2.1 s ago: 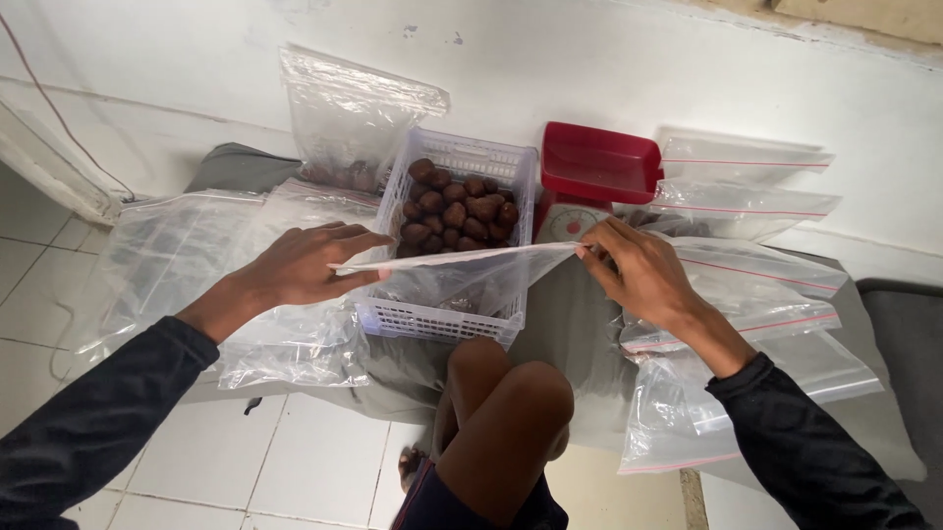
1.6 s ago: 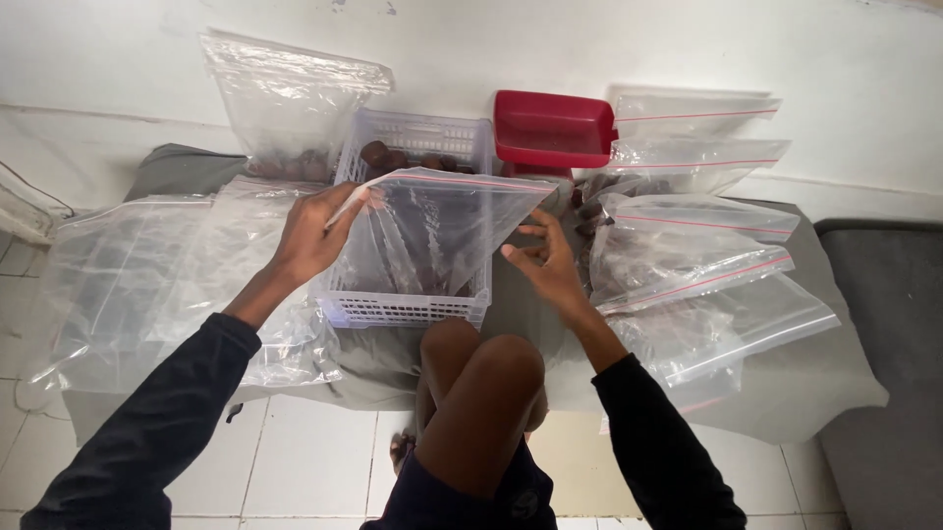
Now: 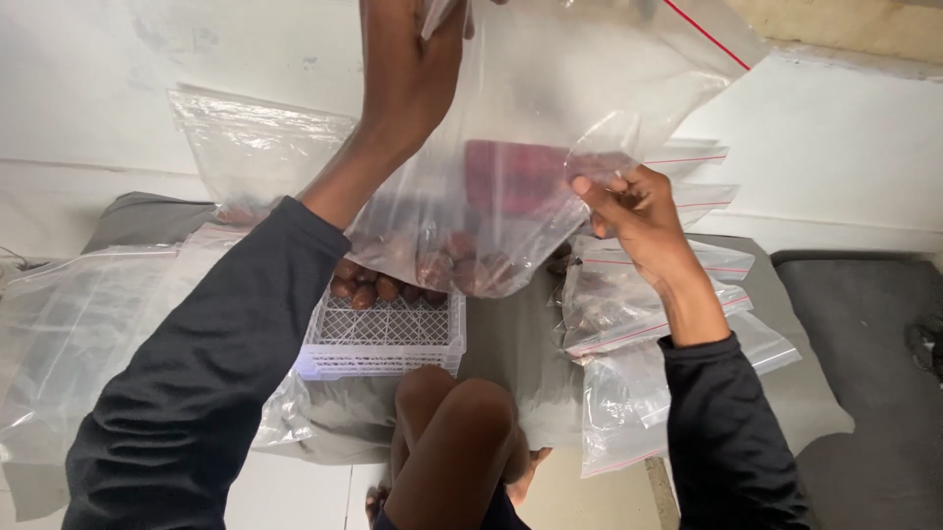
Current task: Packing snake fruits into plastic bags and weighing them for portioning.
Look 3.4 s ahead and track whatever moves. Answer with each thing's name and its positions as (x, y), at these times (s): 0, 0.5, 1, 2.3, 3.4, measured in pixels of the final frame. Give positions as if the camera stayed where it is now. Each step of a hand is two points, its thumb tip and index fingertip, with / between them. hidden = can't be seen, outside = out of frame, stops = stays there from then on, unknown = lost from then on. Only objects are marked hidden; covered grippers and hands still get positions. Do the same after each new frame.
clear zip bag with snake fruits: (516, 147) (706, 122) (714, 166) (688, 211) (695, 194)
left hand: outside/(485, 8) (628, 30)/(613, 27) (680, 93)/(664, 128) (634, 189)/(637, 159) (492, 268)/(505, 263)
right hand: (575, 183)/(574, 179) (792, 130)/(782, 138) (794, 161)/(778, 171) (740, 201)/(741, 198) (726, 201)/(768, 177)

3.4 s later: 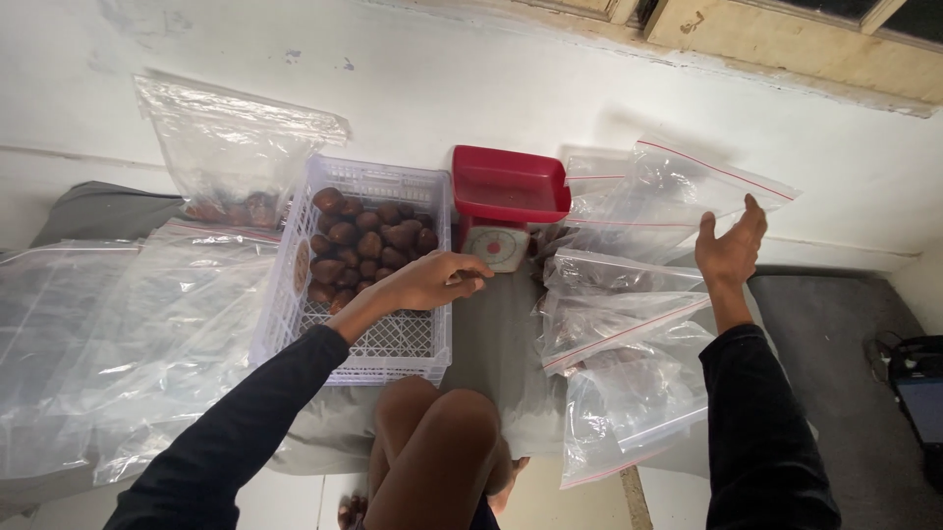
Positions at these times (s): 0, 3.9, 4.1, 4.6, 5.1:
clear zip bag with snake fruits: (681, 209) (654, 217) stops
right hand: (711, 218)/(752, 196) (414, 309)/(411, 299) (412, 308)/(407, 306) (388, 266)/(387, 250) (388, 268)/(388, 261)

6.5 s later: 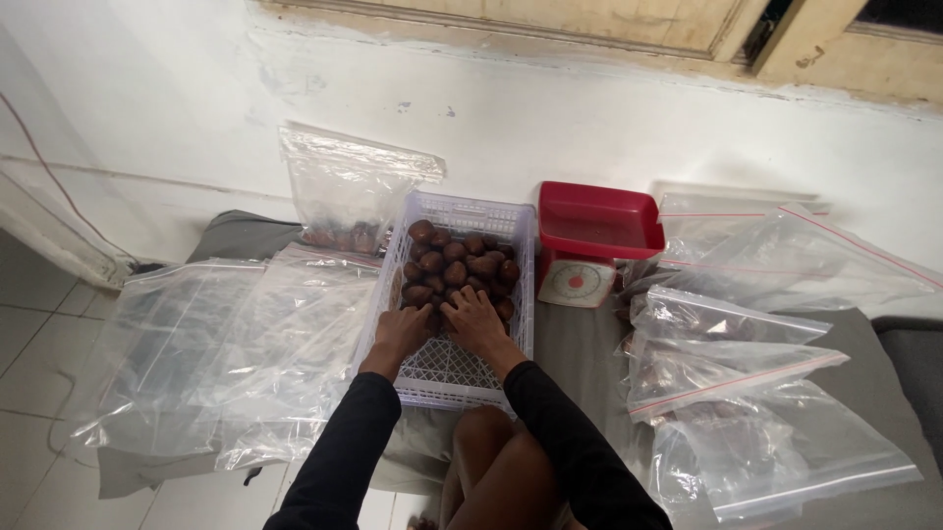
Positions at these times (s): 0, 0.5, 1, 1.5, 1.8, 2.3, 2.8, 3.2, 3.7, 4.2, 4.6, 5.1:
round brown snake fruit: hidden hidden hidden hidden (484, 258) (595, 207) (567, 206) stops
left hand: (428, 330)/(428, 309) (426, 332)/(428, 309) (427, 340)/(425, 318) (430, 343)/(424, 321) (429, 339)/(425, 316) (429, 311)/(428, 298) (396, 285)/(387, 253) (402, 294)/(394, 259) (400, 290)/(393, 256) (391, 277)/(387, 266) (389, 278)/(385, 266) (384, 272)/(383, 263)
right hand: (450, 322)/(448, 311) (452, 321)/(449, 314) (461, 307)/(449, 312) (448, 321)/(444, 296) (468, 266)/(491, 244) (587, 217)/(600, 194) (563, 211)/(573, 193) (557, 205)/(576, 194) (563, 216)/(578, 195) (578, 216)/(586, 200) (576, 213)/(580, 204) (580, 186)/(577, 180)

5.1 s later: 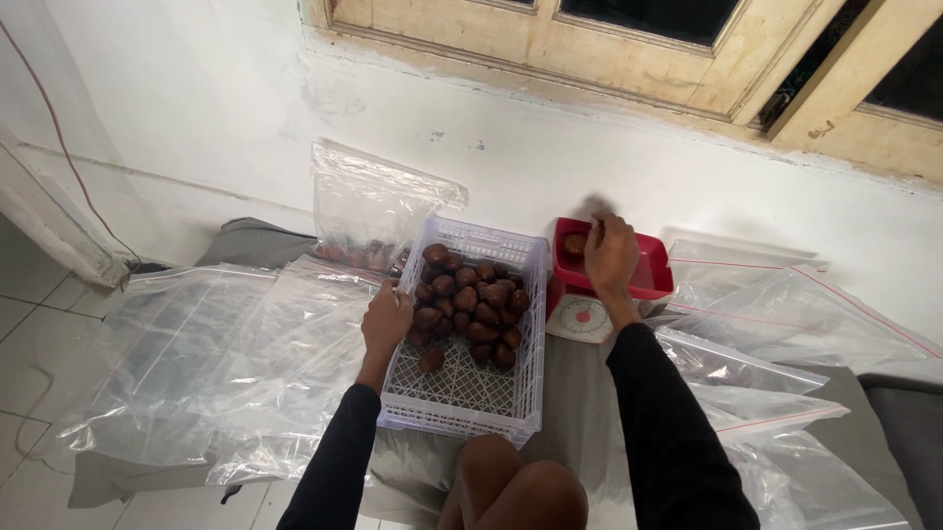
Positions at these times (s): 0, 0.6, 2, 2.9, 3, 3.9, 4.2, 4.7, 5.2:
brown snake fruit: (430, 359) (430, 359) (443, 373) (448, 327) (467, 315) (635, 255) (621, 260) (606, 255) (603, 253)
right hand: (598, 227)/(595, 222) (466, 334)/(466, 321) (449, 384)/(441, 355) (452, 341)/(454, 314) (462, 326)/(470, 302) (629, 261)/(647, 249) (613, 261)/(634, 254) (598, 254)/(619, 252) (611, 259)/(618, 248)

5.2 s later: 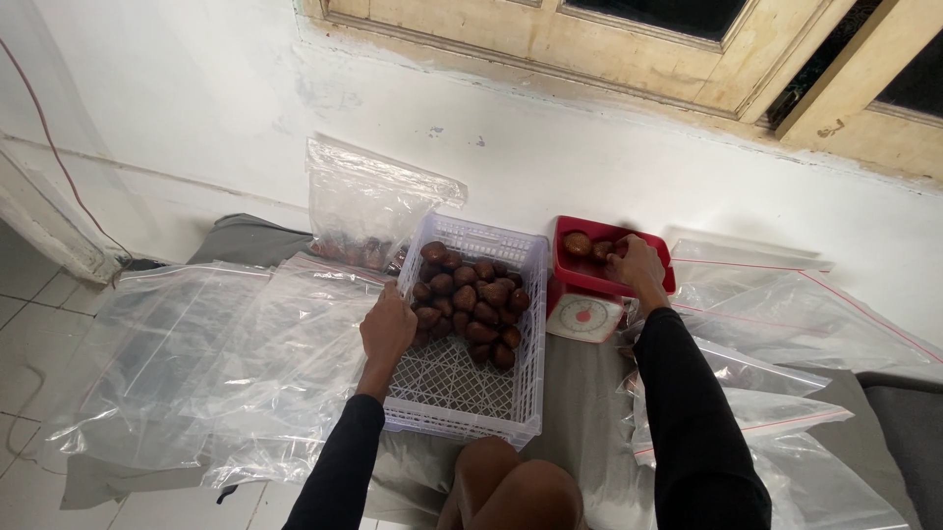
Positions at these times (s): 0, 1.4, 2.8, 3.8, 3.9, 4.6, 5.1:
brown snake fruit: hidden hidden hidden (459, 349) (456, 341) (613, 241) (631, 271)
right hand: (610, 255)/(618, 244) (474, 358)/(464, 325) (475, 357)/(472, 353) (455, 354)/(464, 335) (453, 347)/(461, 329) (594, 252)/(622, 233) (630, 274)/(645, 250)

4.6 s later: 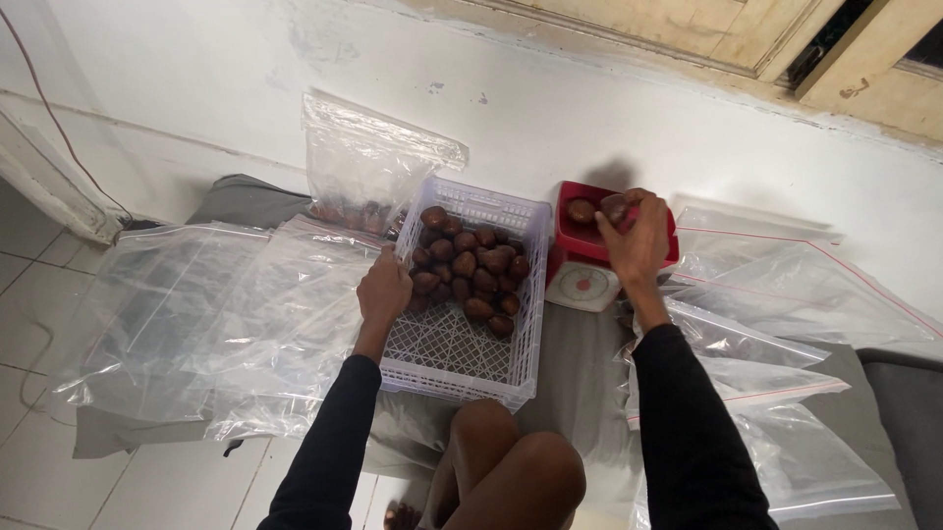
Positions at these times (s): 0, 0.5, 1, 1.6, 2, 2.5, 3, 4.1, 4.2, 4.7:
brown snake fruit: (619, 208) (637, 241) (633, 240) (633, 228) (631, 227) (630, 226) (630, 226) (630, 226) (630, 226) hidden
pointed brown snake fruit: (501, 325) (501, 325) (501, 325) (501, 325) (501, 325) hidden hidden (511, 279) (532, 270) (598, 222)
right hand: (599, 219)/(629, 199) (635, 245)/(652, 220) (633, 244)/(647, 223) (636, 235)/(640, 231) (588, 207)/(588, 208) (494, 326)/(498, 328) (495, 326)/(494, 323) (531, 266)/(505, 284) (554, 256)/(533, 277) (600, 232)/(609, 214)

